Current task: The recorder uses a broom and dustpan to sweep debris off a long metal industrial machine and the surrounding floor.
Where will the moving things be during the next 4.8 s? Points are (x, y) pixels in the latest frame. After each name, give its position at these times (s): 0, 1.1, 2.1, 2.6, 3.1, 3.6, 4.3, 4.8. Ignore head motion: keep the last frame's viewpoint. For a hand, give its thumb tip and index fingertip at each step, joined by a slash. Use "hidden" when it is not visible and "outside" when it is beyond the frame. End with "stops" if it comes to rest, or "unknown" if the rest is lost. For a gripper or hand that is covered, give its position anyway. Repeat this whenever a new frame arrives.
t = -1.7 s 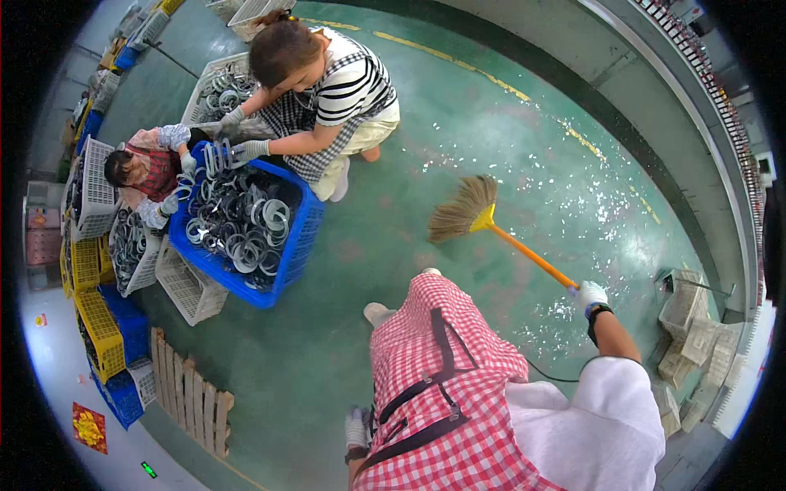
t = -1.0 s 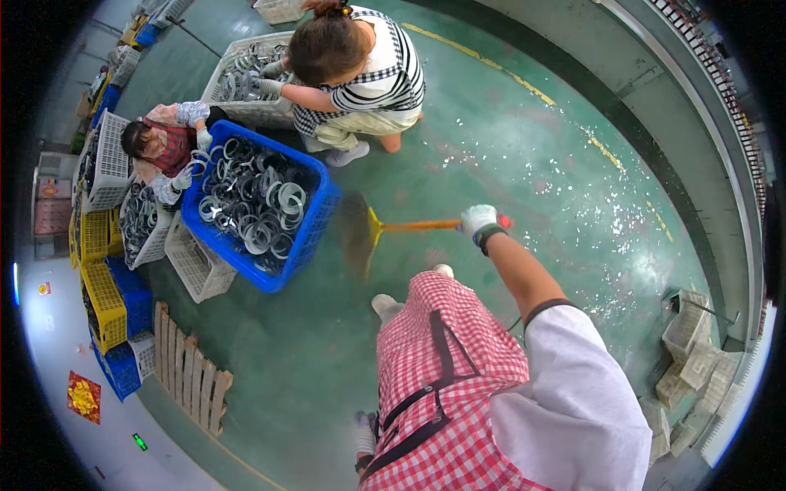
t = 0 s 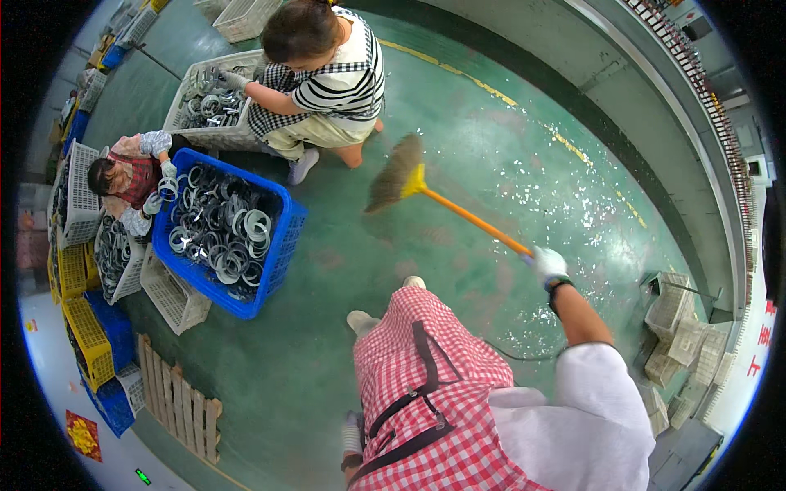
straw broom with orange handle: (440, 199) (446, 199) (585, 162) (417, 36) (482, 105) (567, 157) (499, 51) (619, 140)
left hand: (355, 414)/(358, 413) (303, 319)/(305, 319) (364, 278)/(357, 279) (349, 225)/(347, 231) (344, 212)/(349, 224) (348, 223)/(345, 211) (385, 110)/(386, 116) (446, 65)/(441, 79)
right hand: (524, 255)/(535, 258) (533, 272)/(543, 277) (619, 232)/(622, 249) (455, 76)/(462, 81) (548, 149)/(553, 152) (594, 222)/(599, 234) (539, 88)/(542, 99) (645, 172)/(649, 185)

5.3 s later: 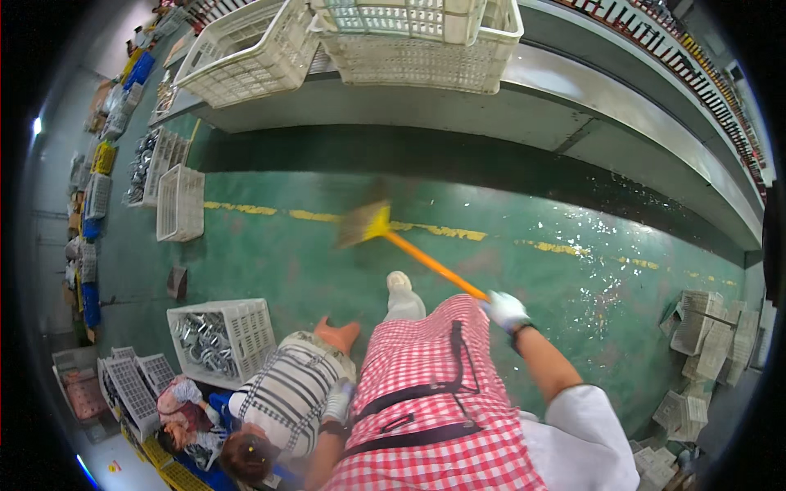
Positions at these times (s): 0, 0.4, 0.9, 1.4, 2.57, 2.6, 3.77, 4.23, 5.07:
straw broom with orange handle: (404, 245) (414, 242) (541, 260) (373, 192) (597, 194) (595, 200) (665, 330) (558, 423) (603, 372)
left hand: (351, 384)/(351, 380) (310, 361)/(314, 360) (309, 309)/(312, 308) (332, 320)/(334, 320) (400, 224)/(394, 228) (407, 222)/(401, 225) (660, 246)/(650, 245) (583, 365)/(569, 369) (627, 360)/(624, 359)
right hand: (481, 304)/(490, 301) (473, 294)/(482, 299) (560, 349)/(568, 360) (416, 211)/(419, 216) (612, 289)/(611, 301) (606, 289)/(605, 300) (616, 401)/(610, 408) (555, 381)/(546, 373) (593, 335)/(588, 334)

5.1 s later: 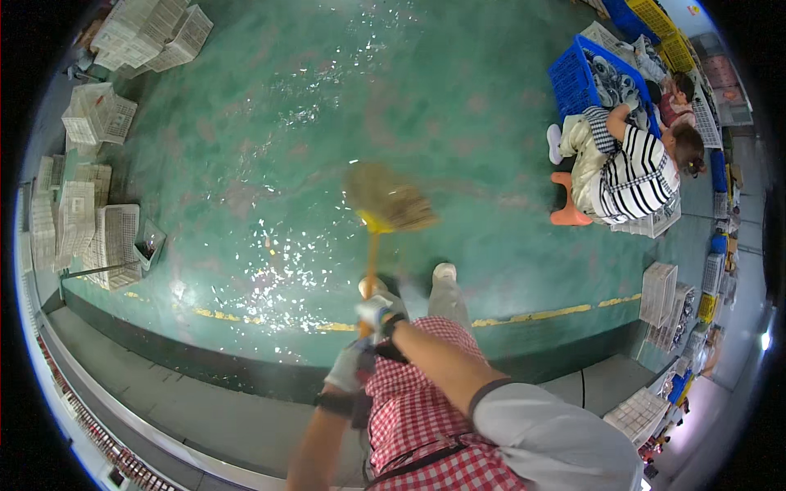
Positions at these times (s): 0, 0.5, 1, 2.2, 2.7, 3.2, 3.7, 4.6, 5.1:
straw broom with orange handle: (373, 252) (346, 220) (394, 174) (318, 120) (403, 23) (393, 46) outside outside outside
left hand: (403, 332)/(407, 331) (328, 379)/(333, 367) (383, 247)/(386, 250) (282, 177)/(286, 182) (333, 89)/(336, 96) (402, 40)/(397, 53) outside/(389, 1) outside outside
right hand: (389, 294)/(394, 292) (319, 314)/(321, 329) (377, 247)/(377, 247) (283, 187)/(288, 196) (356, 64)/(357, 74) (378, 104)/(383, 107) outside/(386, 11) (282, 17)/(287, 29) outside

